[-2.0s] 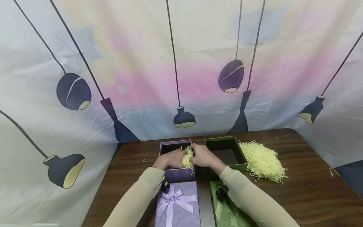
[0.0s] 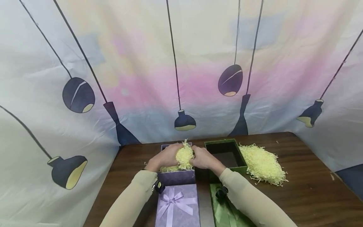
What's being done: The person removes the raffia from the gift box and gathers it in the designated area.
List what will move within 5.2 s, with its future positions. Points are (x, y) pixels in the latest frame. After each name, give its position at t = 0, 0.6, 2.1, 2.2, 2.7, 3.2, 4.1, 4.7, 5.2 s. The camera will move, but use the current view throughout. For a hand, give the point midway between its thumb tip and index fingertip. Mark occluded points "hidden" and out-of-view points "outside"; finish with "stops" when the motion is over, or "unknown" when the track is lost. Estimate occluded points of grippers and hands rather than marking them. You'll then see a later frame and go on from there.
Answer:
bunch of yellow raffia: (183, 158) (181, 156) (175, 150) (174, 150) (169, 150) (162, 151) (150, 153) (143, 155) (140, 160)
left hand: (177, 155) (175, 152) (168, 144) (167, 144) (162, 144) (155, 144) (141, 146) (134, 149) (130, 153)

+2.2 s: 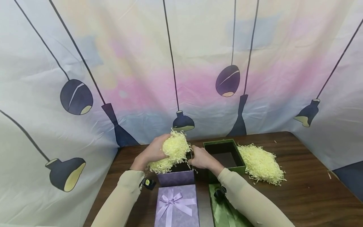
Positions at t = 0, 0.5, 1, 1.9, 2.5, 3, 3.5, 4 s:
bunch of yellow raffia: (173, 151) (168, 151) (161, 152) (149, 154) (142, 156) (138, 161) (136, 164) (142, 172)
left hand: (166, 145) (160, 145) (154, 145) (139, 147) (133, 150) (128, 154) (126, 158) (135, 167)

